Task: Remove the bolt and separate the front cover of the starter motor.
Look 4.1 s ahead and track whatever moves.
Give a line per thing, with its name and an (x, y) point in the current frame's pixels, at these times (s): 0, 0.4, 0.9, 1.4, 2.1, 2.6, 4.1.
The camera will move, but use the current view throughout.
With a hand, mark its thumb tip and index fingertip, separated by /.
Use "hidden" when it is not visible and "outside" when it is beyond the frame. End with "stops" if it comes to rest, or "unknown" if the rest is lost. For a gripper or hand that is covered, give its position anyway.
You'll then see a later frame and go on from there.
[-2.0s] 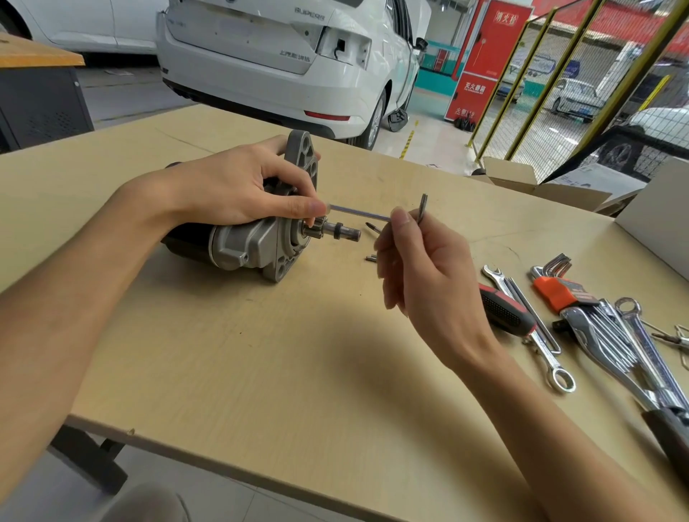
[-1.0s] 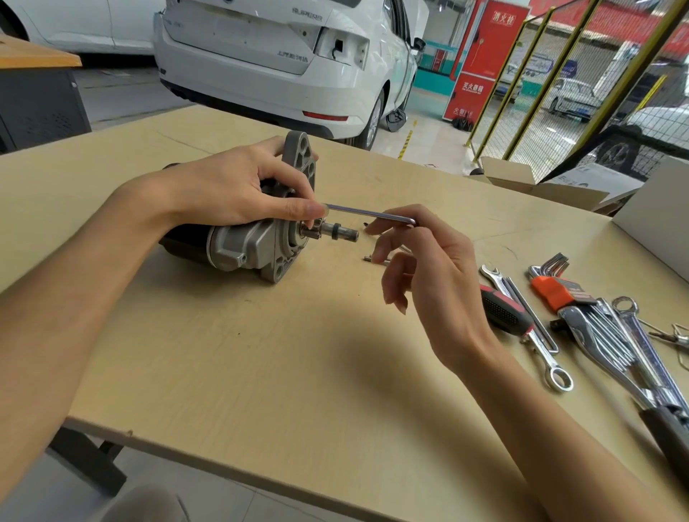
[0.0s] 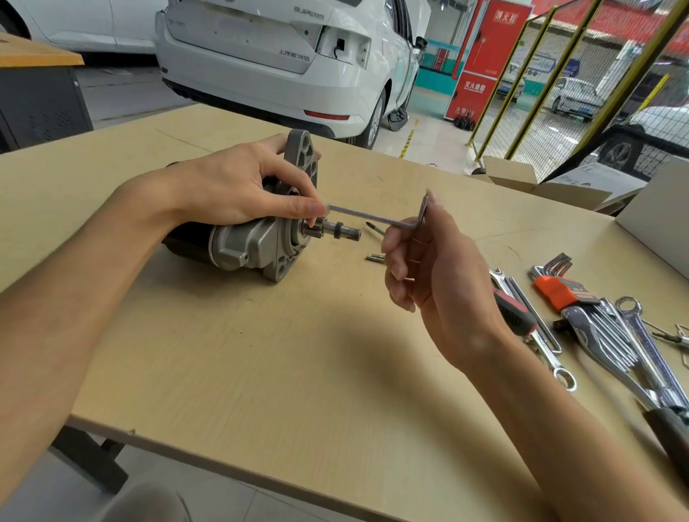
silver L-shaped hex key: (377, 219) (370, 205) (373, 209) stops
left hand: (324, 213)/(327, 220) (322, 212)/(325, 219) (323, 205)/(331, 210) (326, 205)/(330, 216) (332, 207)/(326, 220) (325, 205)/(322, 222) (304, 179)/(317, 184)
right hand: (422, 195)/(381, 251) (410, 197)/(380, 227) (410, 227)/(370, 222) (407, 216)/(387, 226) (423, 187)/(381, 248) (411, 202)/(389, 237) (412, 197)/(387, 219)

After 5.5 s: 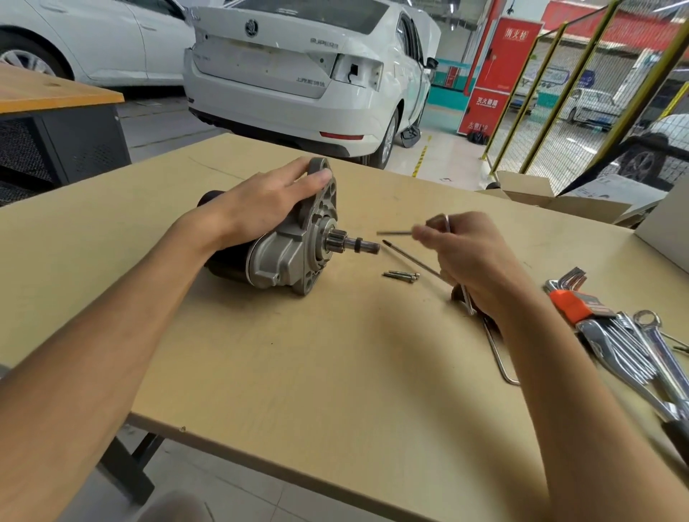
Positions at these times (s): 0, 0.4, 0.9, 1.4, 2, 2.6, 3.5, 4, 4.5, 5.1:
silver L-shaped hex key: (456, 264) (425, 259) (462, 306) (391, 272) hidden hidden hidden (360, 308) stops
long steel bolt: (394, 232) (384, 278) (382, 292) (368, 291) hidden hidden hidden hidden hidden hidden
grey metal starter front cover: (304, 235) (293, 237) (297, 244) (261, 223) (262, 225) (256, 226) (304, 244) (301, 249) (307, 251) (307, 252)
black cylindrical motor housing: (215, 205) (214, 208) (229, 205) hidden hidden hidden (255, 221) (251, 236) (256, 238) (262, 239)
solenoid and pinion drive assembly: (239, 262) (228, 270) (317, 254) (279, 229) (281, 229) (269, 235) (233, 266) (230, 276) (237, 279) (247, 282)
left hand: (331, 169)/(345, 178) (317, 185)/(319, 187) (318, 201)/(287, 226) (255, 173)/(251, 202) (262, 189)/(244, 190) (232, 177)/(261, 208) (290, 118)/(340, 191) (297, 196)/(260, 225) (297, 190)/(261, 221) (300, 192)/(252, 217)
right hand: (413, 224)/(423, 245) (397, 276)/(408, 275) (411, 241)/(414, 268) (383, 287)/(382, 281) (370, 274)/(374, 277) (361, 278)/(370, 270) (270, 243)/(324, 227) (282, 241)/(306, 237) (286, 245)/(297, 230) (298, 247)/(300, 226)

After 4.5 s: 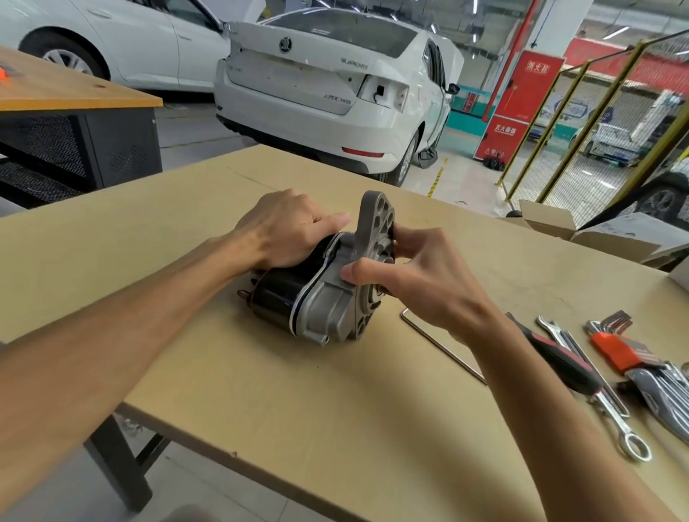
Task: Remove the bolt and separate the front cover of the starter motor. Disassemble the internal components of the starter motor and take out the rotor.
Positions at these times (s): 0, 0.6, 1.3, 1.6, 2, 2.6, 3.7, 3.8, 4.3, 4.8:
grey metal starter front cover: (357, 273) (363, 276) (447, 274) (456, 282) (473, 243) (387, 247) (385, 235) stops
black cylindrical motor housing: (307, 256) (309, 257) (292, 253) (299, 256) (292, 257) (300, 260) (297, 254) (298, 255) (298, 258) (291, 257)
solenoid and pinion drive assembly: (284, 296) (291, 298) (314, 290) (317, 294) (308, 296) (320, 293) (309, 300) (310, 302) (310, 303) (335, 305)
left hand: (352, 212)/(306, 237) (352, 213)/(302, 233) (341, 210)/(295, 233) (347, 222)/(303, 241) (336, 223)/(296, 234) (332, 222)/(301, 237) (321, 217)/(283, 238) (323, 218)/(281, 236) (327, 217)/(280, 236) (305, 183)/(306, 233)
right hand: (342, 267)/(350, 251) (353, 270)/(355, 249) (438, 268)/(429, 249) (458, 268)/(442, 245) (467, 224)/(493, 201) (358, 235)/(387, 241) (339, 276)/(370, 289) (343, 278)/(371, 289) (342, 278)/(370, 292) (357, 272)/(358, 260)

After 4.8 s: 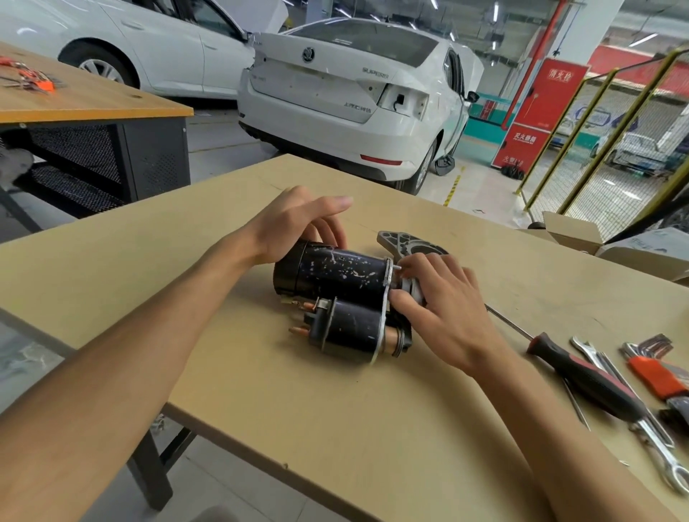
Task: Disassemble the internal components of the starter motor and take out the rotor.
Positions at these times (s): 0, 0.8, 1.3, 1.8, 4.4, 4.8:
black cylindrical motor housing: (331, 272) (338, 280) (346, 273) (347, 270) (339, 264) (331, 274)
solenoid and pinion drive assembly: (371, 321) (395, 329) (397, 329) (398, 329) (382, 322) (373, 325)
left hand: (350, 203)/(344, 248) (354, 199)/(349, 245) (317, 358)/(328, 336) (336, 321)/(348, 302) unknown
right hand: (396, 290)/(394, 276) (406, 286)/(386, 251) (411, 288)/(389, 255) (414, 288)/(398, 250) (404, 291)/(397, 254) (397, 287)/(394, 245)

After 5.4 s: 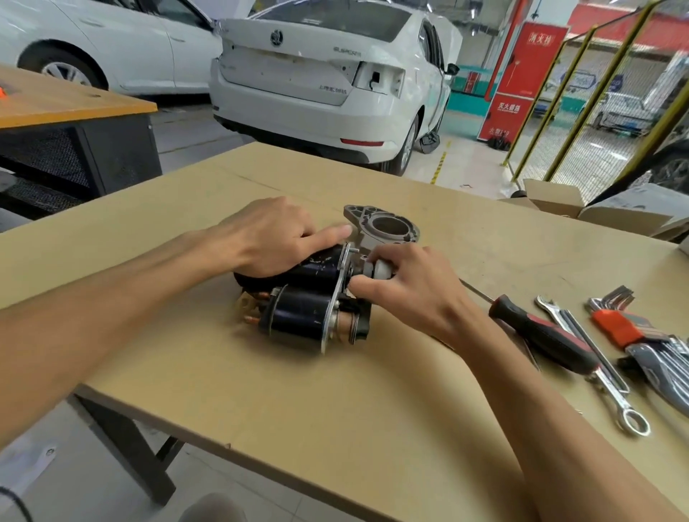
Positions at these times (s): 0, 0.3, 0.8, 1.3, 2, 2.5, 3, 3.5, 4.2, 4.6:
black cylindrical motor housing: (293, 268) (294, 266) (295, 264) (290, 264) (297, 262) (290, 272) (291, 277) (291, 271) (269, 269) (250, 243)
solenoid and pinion drive assembly: (328, 307) (326, 308) (323, 309) (323, 313) (334, 310) (325, 320) (326, 327) (307, 323) (315, 324) (325, 323)
left hand: (351, 228)/(289, 247) (349, 225)/(288, 246) (338, 214)/(284, 248) (328, 214)/(272, 248) (330, 211)/(284, 251) (365, 221)/(328, 253) (372, 232)/(312, 251) (356, 224)/(305, 250) (332, 214)/(286, 242) (297, 198)/(250, 219)
right hand: (353, 283)/(380, 288) (353, 282)/(373, 289) (351, 278)/(375, 287) (348, 275)/(372, 279) (358, 272)/(376, 277) (348, 279)/(379, 283) (350, 307)/(374, 311) (334, 301)/(374, 312) (340, 302)/(384, 317) (352, 298)/(385, 313)

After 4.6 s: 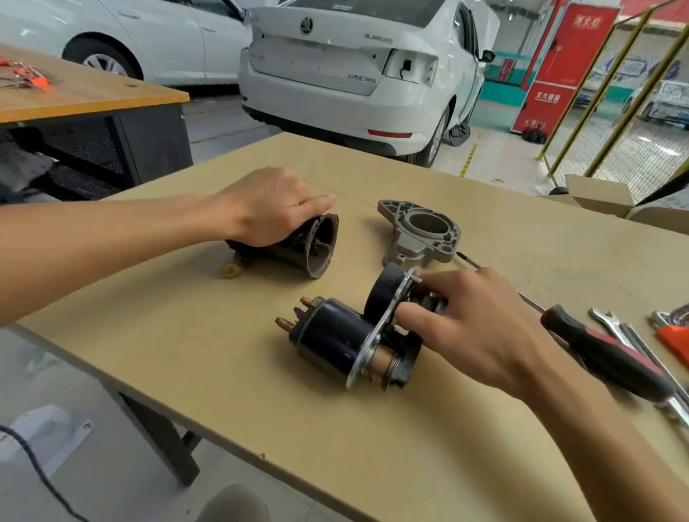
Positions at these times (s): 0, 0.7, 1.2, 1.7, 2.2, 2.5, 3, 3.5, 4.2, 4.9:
black cylindrical motor housing: (286, 241) (317, 229) (312, 215) stops
solenoid and pinion drive assembly: (364, 330) (365, 288) (380, 302) (377, 299) (375, 286) (384, 285) (420, 273) (412, 272) (423, 286) (427, 309)
left hand: (334, 194)/(285, 215) (371, 177)/(346, 215) (424, 257)/(420, 247) (409, 227)/(407, 235) (359, 157)/(379, 186) (377, 172)/(391, 201) (405, 193)/(413, 211) (390, 200)/(401, 236) (411, 203)/(366, 255) (428, 234)/(370, 279)
right hand: (395, 306)/(429, 323) (398, 272)/(412, 274) (403, 280)/(403, 283) (401, 316)/(406, 268) (411, 303)/(430, 300) (406, 303)/(423, 303) (441, 294)/(454, 305) (440, 272)/(442, 306) (489, 324)/(499, 338) (526, 289)/(533, 296)

